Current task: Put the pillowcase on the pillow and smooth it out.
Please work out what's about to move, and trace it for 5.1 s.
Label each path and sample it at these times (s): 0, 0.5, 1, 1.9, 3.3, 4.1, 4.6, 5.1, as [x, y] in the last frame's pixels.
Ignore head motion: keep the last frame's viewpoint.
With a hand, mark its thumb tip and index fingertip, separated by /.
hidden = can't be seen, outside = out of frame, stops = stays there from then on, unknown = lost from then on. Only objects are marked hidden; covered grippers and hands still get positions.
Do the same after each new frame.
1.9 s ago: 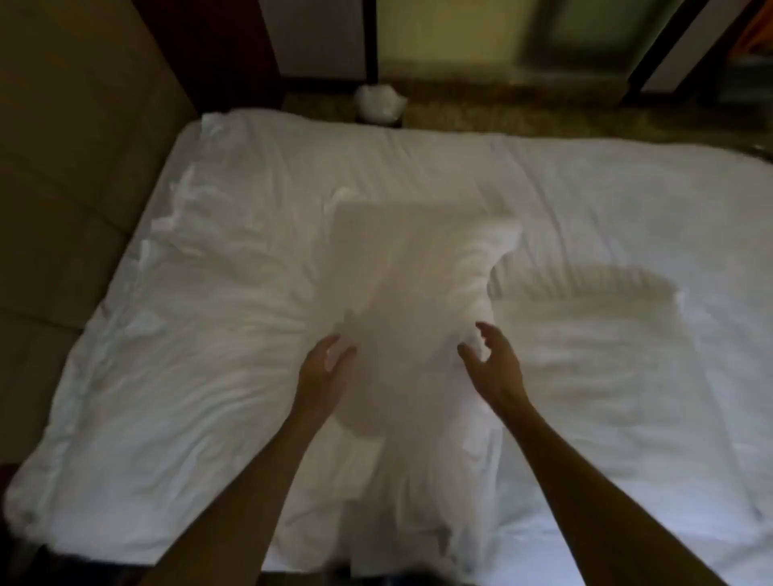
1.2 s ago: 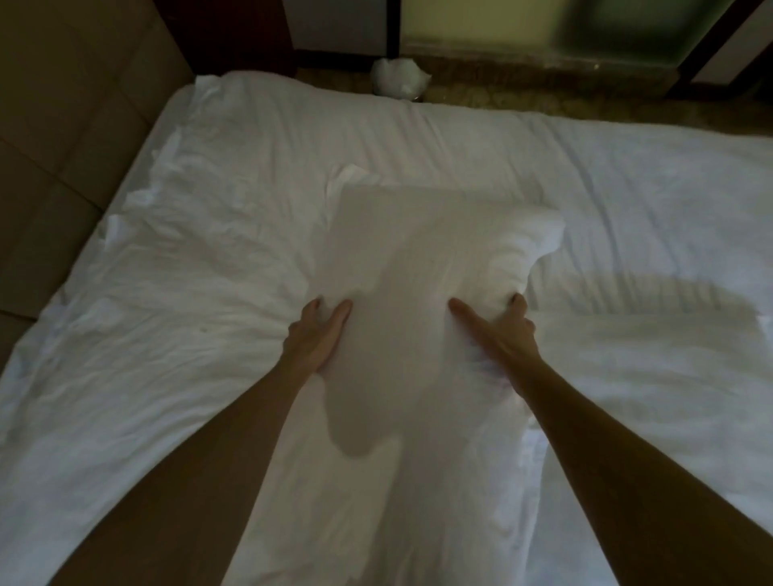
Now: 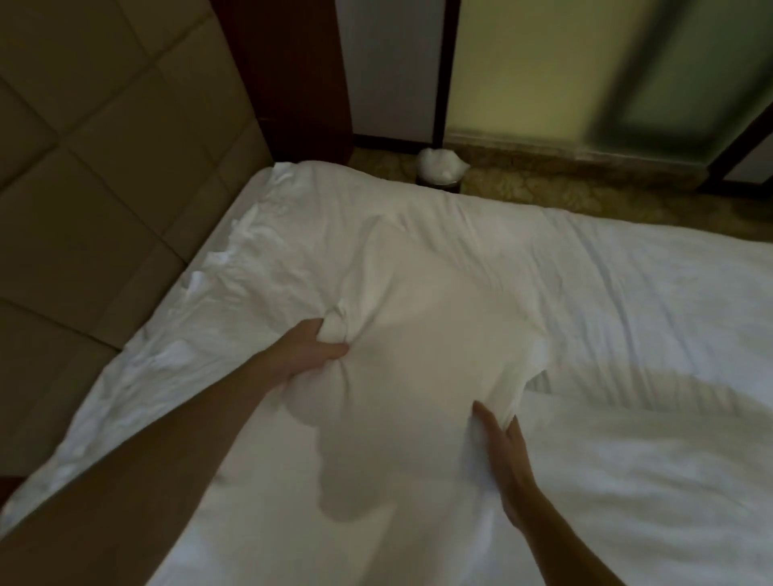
plump white pillow: [386, 429] [315, 417] [290, 441] [174, 348] [157, 143] [158, 204] [161, 221] [174, 217]
left hand: [354, 346]/[342, 331] [329, 387]/[321, 355] [236, 443]/[210, 386] [116, 321]/[116, 315] [70, 110]/[60, 121] [86, 243]/[26, 256] [125, 258]/[91, 265] [162, 251]/[140, 253]
right hand: [472, 403]/[485, 406] [373, 347]/[348, 264] [365, 358]/[351, 332] [305, 247]/[286, 248] [190, 56]/[178, 56] [190, 162]/[207, 151] [213, 184]/[263, 198] [246, 200]/[243, 199]

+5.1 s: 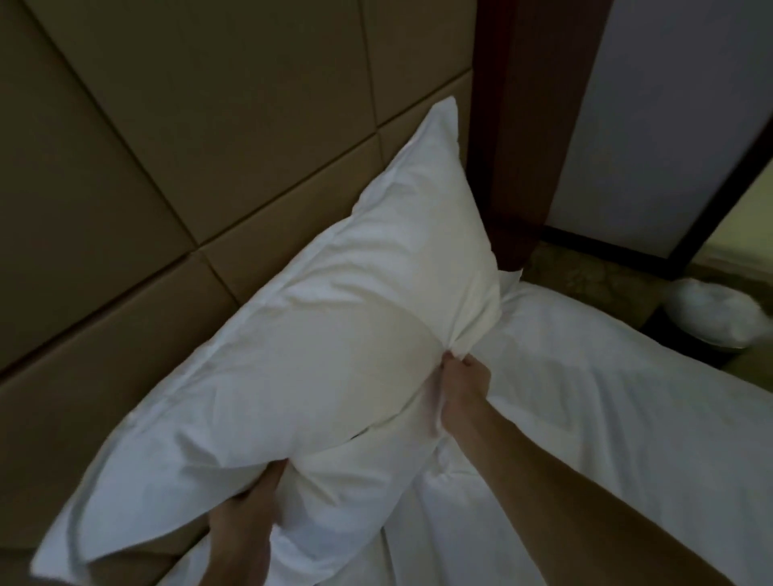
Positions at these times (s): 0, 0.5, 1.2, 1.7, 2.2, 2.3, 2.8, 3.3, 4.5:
plump white pillow: [326, 369] [366, 323] [378, 310] [344, 329] [355, 347] [354, 346] [352, 347] [339, 363] [384, 326]
left hand: [289, 445]/[257, 425] [299, 396]/[265, 380] [144, 398]/[141, 401] [116, 442]/[44, 457] [145, 401]/[166, 339] [131, 386]/[182, 333] [115, 330]/[150, 318] [131, 360]/[183, 291] [452, 281]/[458, 235]
right hand: [445, 358]/[438, 353] [461, 328]/[458, 321] [334, 384]/[382, 309] [305, 473]/[343, 405] [254, 545]/[292, 547] [251, 553]/[292, 542] [288, 509]/[296, 511] outside [533, 371]/[549, 350]

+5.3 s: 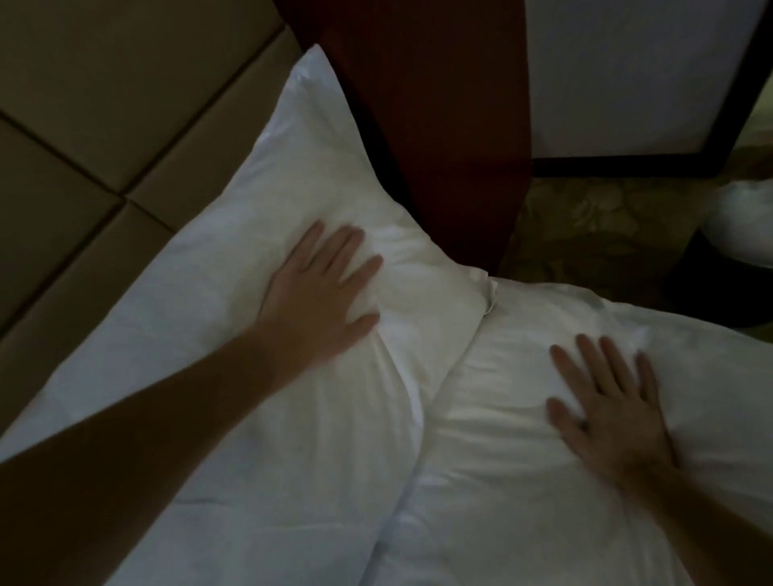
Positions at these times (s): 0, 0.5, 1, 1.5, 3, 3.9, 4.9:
plump white pillow: [242, 411] [239, 354] [266, 319] [267, 315] [278, 419] [237, 507] [280, 425]
left hand: [374, 309]/[372, 250] [472, 322]/[476, 281] [499, 309]/[485, 300] [468, 289]/[449, 264] [152, 362]/[163, 305] outside outside
right hand: [556, 403]/[563, 353] [556, 403]/[564, 351] [554, 397]/[564, 347] [553, 397]/[563, 347] [425, 332]/[446, 304] [75, 462]/[133, 366] outside/[331, 539]

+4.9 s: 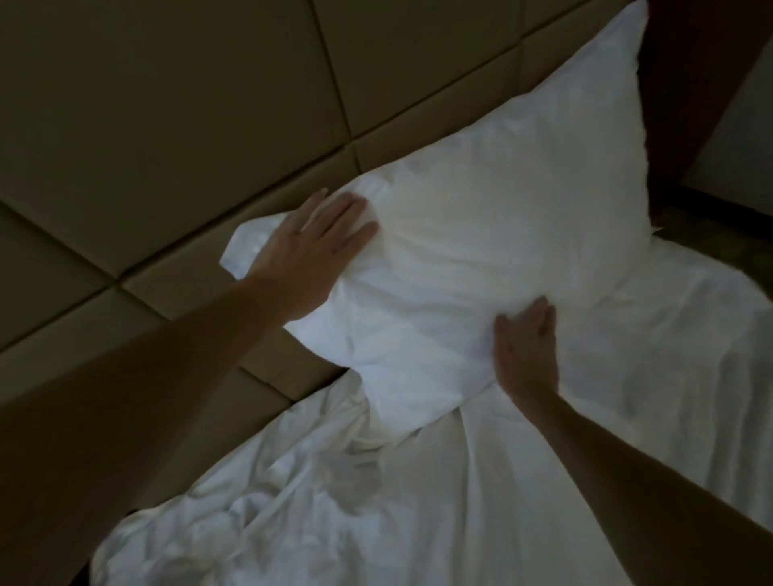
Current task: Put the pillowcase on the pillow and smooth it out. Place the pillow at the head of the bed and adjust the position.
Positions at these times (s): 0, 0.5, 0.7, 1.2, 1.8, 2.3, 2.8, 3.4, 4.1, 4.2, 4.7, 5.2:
plump white pillow: [483, 248] [485, 245] [566, 280] stops
left hand: [336, 258]/[369, 215] [305, 292]/[338, 250] [237, 383]/[257, 352] [263, 498]/[281, 441] outside unknown
right hand: [508, 325]/[524, 311] [275, 433]/[271, 444] [301, 444]/[301, 447] [350, 539]/[384, 505] outside unknown

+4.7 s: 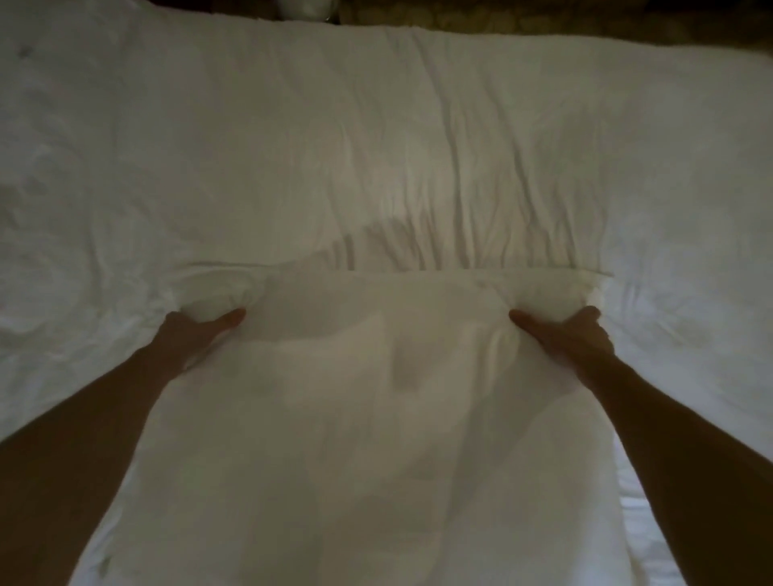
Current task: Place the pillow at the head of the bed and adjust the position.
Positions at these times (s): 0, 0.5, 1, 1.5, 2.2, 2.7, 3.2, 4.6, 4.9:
flat white pillow in loose pillowcase: [380, 423] [335, 431] outside outside outside outside outside outside outside
left hand: [242, 309]/[184, 316] [95, 335]/[62, 338] outside outside unknown
right hand: [512, 312]/[590, 313] [516, 295]/[552, 280] [258, 161]/[345, 90] outside outside unknown

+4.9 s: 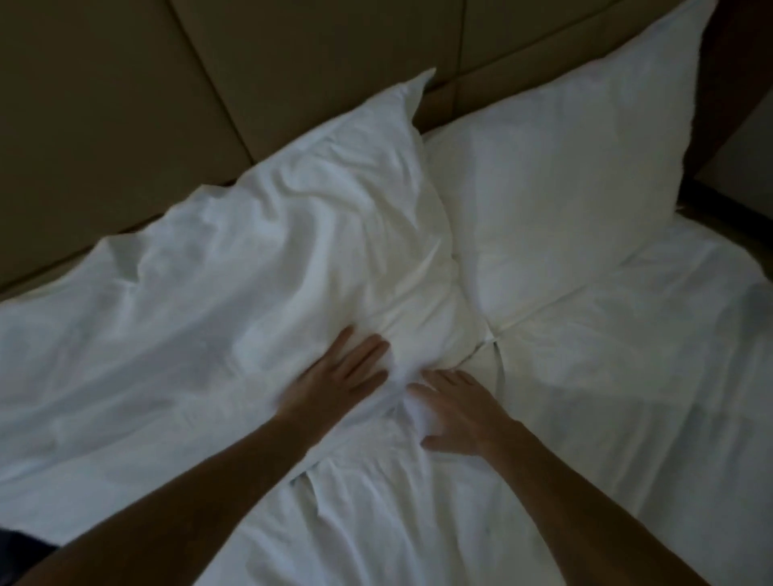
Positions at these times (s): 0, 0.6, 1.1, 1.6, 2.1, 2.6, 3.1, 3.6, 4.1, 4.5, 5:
flat white pillow in loose pillowcase: [230, 320] [242, 311] [228, 322] [216, 336] [216, 336] [212, 334] [242, 358] [264, 332] [278, 319] [272, 318] [249, 334]
left hand: [347, 392]/[382, 361] [327, 369]/[320, 364] [324, 439]/[334, 409] [337, 493]/[332, 461] [304, 454]/[314, 439] [302, 354]/[310, 299] [369, 246]/[357, 179] [402, 246]/[424, 156] [425, 218]/[401, 154] [435, 205]/[418, 152] [320, 223]/[292, 178]
right hand: [423, 439]/[413, 383] [459, 473]/[460, 446] [436, 424]/[435, 406] [405, 405]/[406, 396] [397, 411]/[407, 415] [424, 347]/[451, 307] [433, 344]/[448, 318] [407, 293]/[438, 244] [428, 299]/[444, 290] [424, 299]/[434, 306] [415, 257]/[431, 222]

